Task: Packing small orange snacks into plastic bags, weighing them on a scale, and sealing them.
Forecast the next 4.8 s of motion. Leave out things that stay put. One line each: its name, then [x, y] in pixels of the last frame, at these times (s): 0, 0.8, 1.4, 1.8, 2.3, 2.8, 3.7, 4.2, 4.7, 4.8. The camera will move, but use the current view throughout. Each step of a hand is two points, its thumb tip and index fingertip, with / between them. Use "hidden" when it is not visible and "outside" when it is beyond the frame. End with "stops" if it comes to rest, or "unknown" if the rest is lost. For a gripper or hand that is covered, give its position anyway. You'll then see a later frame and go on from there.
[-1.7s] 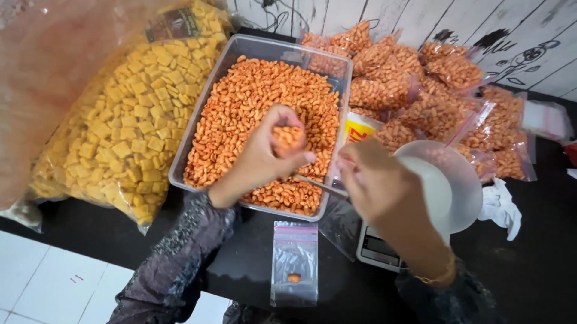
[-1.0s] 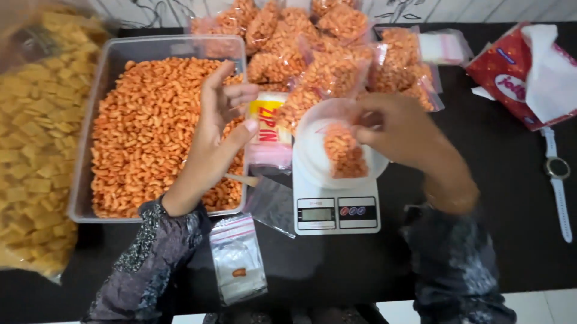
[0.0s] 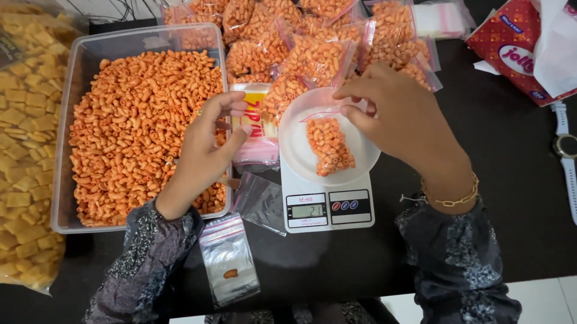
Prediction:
small zip bag of orange snacks: [329, 144] [329, 146] [203, 141] [160, 124] [159, 131] [159, 133] [334, 140] stops
left hand: [247, 126]/[244, 95] [249, 131]/[244, 97] [216, 139]/[224, 121] [162, 117]/[180, 100] [176, 137]/[173, 137] [174, 141]/[163, 143] [262, 116]/[277, 119] [270, 118]/[288, 115] [267, 115]/[280, 123] [265, 116]/[280, 123]
right hand: [348, 106]/[338, 99] [326, 118]/[321, 103] [214, 125]/[210, 120] [252, 102]/[242, 90] [262, 100]/[260, 95] [266, 99]/[262, 99] [350, 125]/[349, 120] [355, 120]/[357, 111] [360, 103]/[364, 104] [368, 97]/[371, 98]

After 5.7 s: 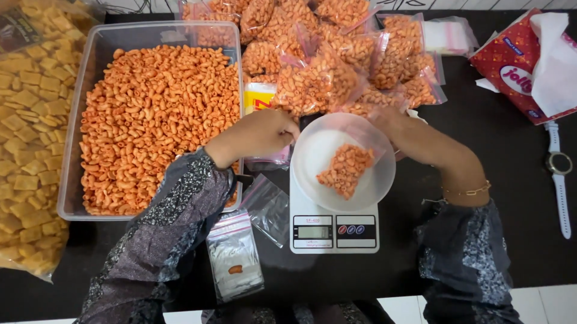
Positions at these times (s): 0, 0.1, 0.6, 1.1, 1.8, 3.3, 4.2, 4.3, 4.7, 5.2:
small zip bag of orange snacks: [347, 167] [347, 167] [347, 167] [347, 169] [348, 169] [166, 94] [171, 107] [181, 112] [170, 107] [231, 129]
metal spoon: [243, 179] [243, 179] [243, 179] [243, 179] [243, 179] [209, 163] [198, 74] [203, 68] [223, 128] [206, 196]
left hand: [292, 137]/[299, 148] [292, 131]/[300, 145] [290, 112]/[306, 115] [291, 107]/[304, 110] [291, 103]/[301, 97] [131, 74]/[136, 47] [160, 101]/[162, 93] [182, 112]/[183, 97] [141, 81]/[169, 79] [219, 107]/[231, 115]
right hand: [363, 111]/[365, 120] [377, 109]/[388, 120] [363, 126]/[363, 125] [351, 133]/[361, 130] [363, 130]/[364, 129] [233, 168]/[229, 169] [252, 56]/[252, 67] [248, 60]/[263, 74] [291, 124]/[302, 149] [268, 131]/[281, 134]

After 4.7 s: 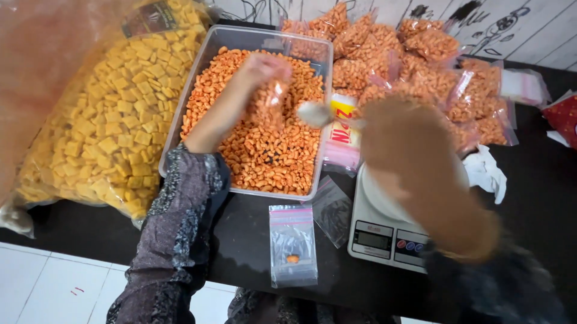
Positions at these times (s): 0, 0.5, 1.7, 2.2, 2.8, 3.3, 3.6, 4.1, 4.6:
small zip bag of orange snacks: [270, 99] [321, 127] [402, 177] [401, 176] [420, 143] [401, 136] [400, 136] [400, 146] [399, 152]
metal spoon: [341, 119] [293, 153] stops
left hand: [280, 69]/[292, 73] [344, 100]/[348, 109] [397, 90]/[402, 75] [394, 94]/[398, 76] [431, 152]/[438, 123] [409, 126]/[407, 110] [408, 130]/[408, 113] [412, 140]/[415, 124] [402, 129]/[407, 124]
right hand: [389, 130]/[397, 152] [374, 130]/[386, 134] [437, 155]/[433, 152] [436, 152]/[427, 150] [433, 136]/[438, 130] [436, 129]/[433, 126] [434, 124]/[434, 125] [418, 129]/[419, 127] [416, 130]/[417, 132]

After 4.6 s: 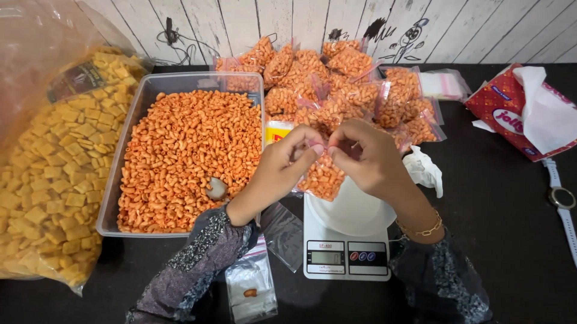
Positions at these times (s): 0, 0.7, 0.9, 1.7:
small zip bag of orange snacks: [322, 172] [315, 173] [316, 174] [314, 131]
left hand: [318, 151]/[323, 145] [312, 145]/[316, 144] [312, 146]/[316, 145] [296, 124]/[293, 94]
right hand: [332, 150]/[333, 151] [326, 150]/[326, 148] [327, 148]/[326, 149] [340, 118]/[339, 127]

